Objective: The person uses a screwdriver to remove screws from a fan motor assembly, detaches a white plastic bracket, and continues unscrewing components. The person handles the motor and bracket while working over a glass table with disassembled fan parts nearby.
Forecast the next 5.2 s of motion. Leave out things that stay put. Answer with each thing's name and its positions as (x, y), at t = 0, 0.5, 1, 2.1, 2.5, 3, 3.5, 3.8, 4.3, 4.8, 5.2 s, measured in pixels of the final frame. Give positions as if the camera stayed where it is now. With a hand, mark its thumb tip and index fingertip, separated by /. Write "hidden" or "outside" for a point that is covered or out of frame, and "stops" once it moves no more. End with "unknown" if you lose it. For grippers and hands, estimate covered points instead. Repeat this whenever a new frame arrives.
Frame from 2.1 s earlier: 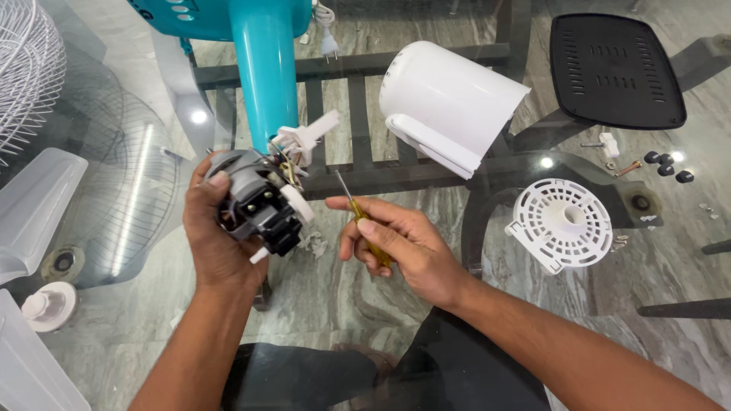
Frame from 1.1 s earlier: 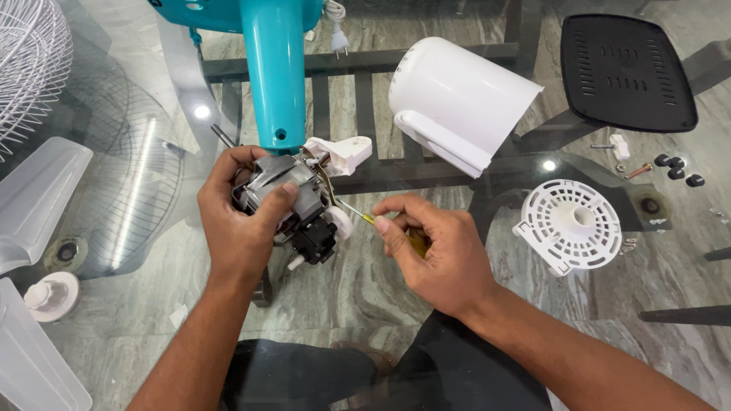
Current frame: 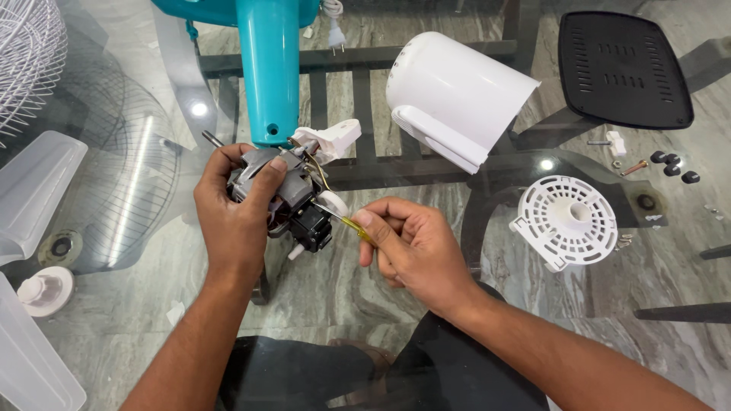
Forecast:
left hand: (279, 162)/(264, 160) (286, 165)/(266, 159) (293, 169)/(270, 160) (290, 164)/(270, 158) (297, 171)/(272, 163) stops
right hand: (364, 217)/(350, 228) (362, 227)/(348, 230) (353, 230)/(351, 232) (351, 231)/(352, 226) (366, 212)/(356, 249) (352, 228)/(339, 241) (351, 236)/(351, 246) (356, 234)/(363, 226) (352, 226)/(376, 238) (360, 221)/(381, 256) (367, 213)/(374, 253)

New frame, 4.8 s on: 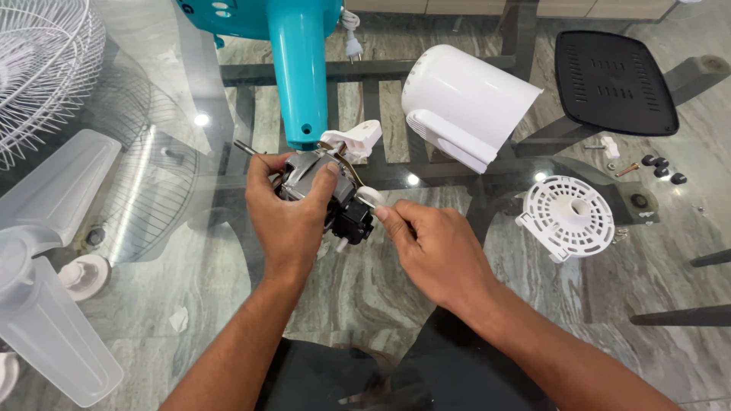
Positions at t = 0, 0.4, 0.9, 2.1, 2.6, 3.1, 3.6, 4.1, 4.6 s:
yellow-handled screwdriver: (388, 217) (390, 224) (392, 228) (387, 234) (384, 232) (382, 231) (387, 232) stops

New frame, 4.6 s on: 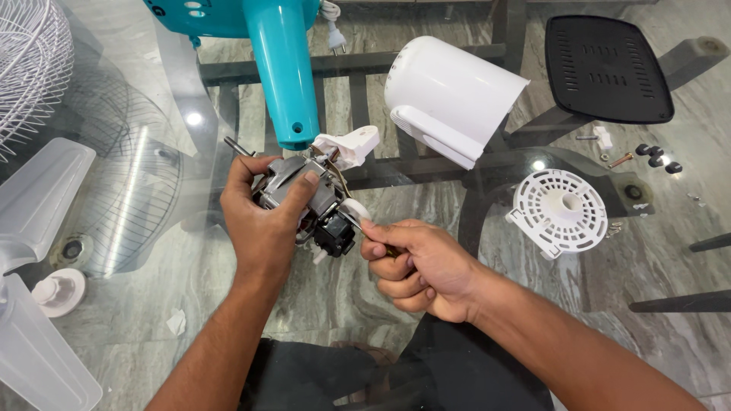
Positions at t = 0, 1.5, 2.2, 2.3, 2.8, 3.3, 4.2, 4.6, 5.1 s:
yellow-handled screwdriver: (376, 240) (376, 242) (368, 245) (369, 242) (370, 242) (378, 244) (387, 249) (386, 251) (380, 246)
right hand: (370, 217)/(390, 250) (374, 227)/(376, 263) (366, 229)/(393, 267) (371, 228)/(394, 267) (361, 232)/(389, 272) (356, 234)/(388, 278) (368, 250)/(376, 260) (368, 248)/(373, 263) (369, 242)/(388, 255)

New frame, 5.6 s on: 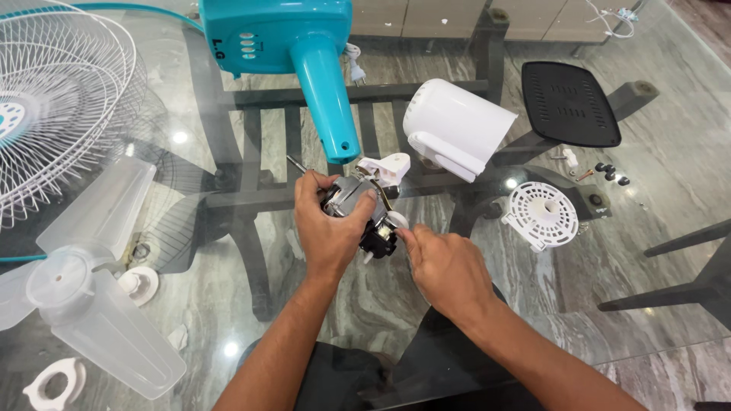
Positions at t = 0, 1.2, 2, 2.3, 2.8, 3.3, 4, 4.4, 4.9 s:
gray fan motor assembly with white bracket: (355, 205) (356, 207) (340, 205) (329, 202) (329, 203) (331, 203) (331, 201) (335, 201) (340, 202)
yellow-handled screwdriver: (411, 239) (409, 246) (405, 219) (390, 211) (387, 216) (390, 217) (390, 223) (407, 200) (404, 192)
left hand: (369, 193)/(336, 189) (367, 196)/(337, 189) (315, 174)/(310, 177) (295, 170)/(312, 173) (298, 167)/(313, 171) (301, 168)/(313, 174) (312, 172)/(306, 173) (333, 181)/(317, 176) (325, 175)/(318, 178)
right hand: (400, 234)/(420, 251) (403, 223)/(421, 258) (376, 240)/(376, 193) (359, 228)/(357, 185) (360, 232)/(359, 188) (361, 234)/(361, 189) (364, 234)/(365, 196) (389, 210)/(397, 202) (389, 195)/(392, 178)

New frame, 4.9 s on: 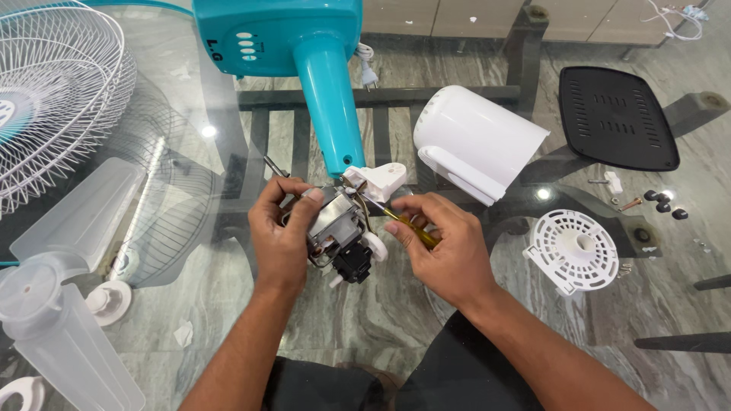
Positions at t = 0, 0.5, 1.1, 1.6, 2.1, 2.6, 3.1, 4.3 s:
gray fan motor assembly with white bracket: (332, 226) (329, 228) (327, 228) (329, 230) (336, 229) (366, 202) (368, 190) (339, 225)
yellow-handled screwdriver: (404, 221) (402, 227) (402, 217) (400, 229) (403, 233) (442, 208) (434, 217) (399, 227)
left hand: (316, 195)/(310, 197) (295, 181)/(306, 200) (297, 190)/(310, 192) (302, 184)/(308, 198) (293, 187)/(314, 192) (336, 214)/(330, 180) (343, 215)/(332, 177) (303, 196)/(305, 199)
right hand: (386, 224)/(392, 204) (386, 231)/(387, 226) (394, 217)/(396, 210) (368, 249)/(385, 238) (348, 282)/(386, 238) (424, 207)/(427, 200) (443, 190)/(416, 198) (351, 288)/(389, 238)

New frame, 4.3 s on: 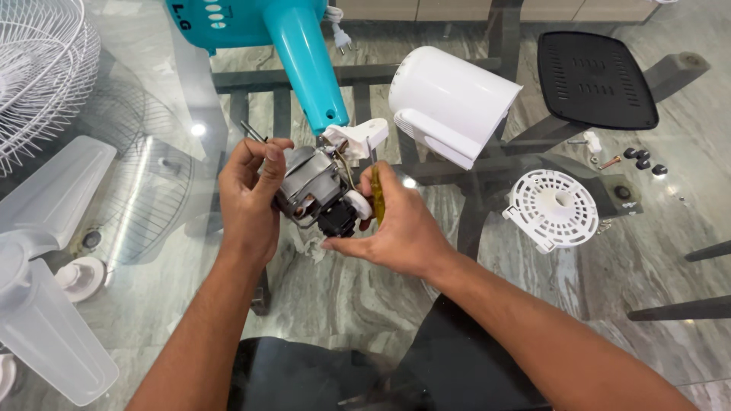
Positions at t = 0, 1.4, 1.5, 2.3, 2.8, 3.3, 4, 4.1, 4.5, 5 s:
gray fan motor assembly with white bracket: (313, 186) (316, 197) (314, 196) (314, 197) (324, 195) stops
yellow-handled screwdriver: (376, 186) (374, 199) (373, 198) (372, 200) (378, 199) (382, 194) (384, 199) (383, 198) (378, 195) (387, 205)
left hand: (272, 154)/(277, 162) (304, 158)/(307, 147) (304, 161)/(309, 152) (307, 164)/(313, 154) (316, 165)/(317, 155) (318, 166)/(319, 154) (319, 169)/(318, 159) (319, 170)/(317, 157) (312, 167)/(313, 156) (321, 173)/(319, 158)
right hand: (328, 251)/(366, 199) (362, 189)/(366, 204) (365, 193)/(371, 207) (355, 200)/(367, 204) (369, 195)/(377, 194) (375, 175)/(386, 208) (373, 189)/(391, 225) (374, 196)/(393, 229) (368, 196)/(396, 220) (376, 193)/(387, 234)

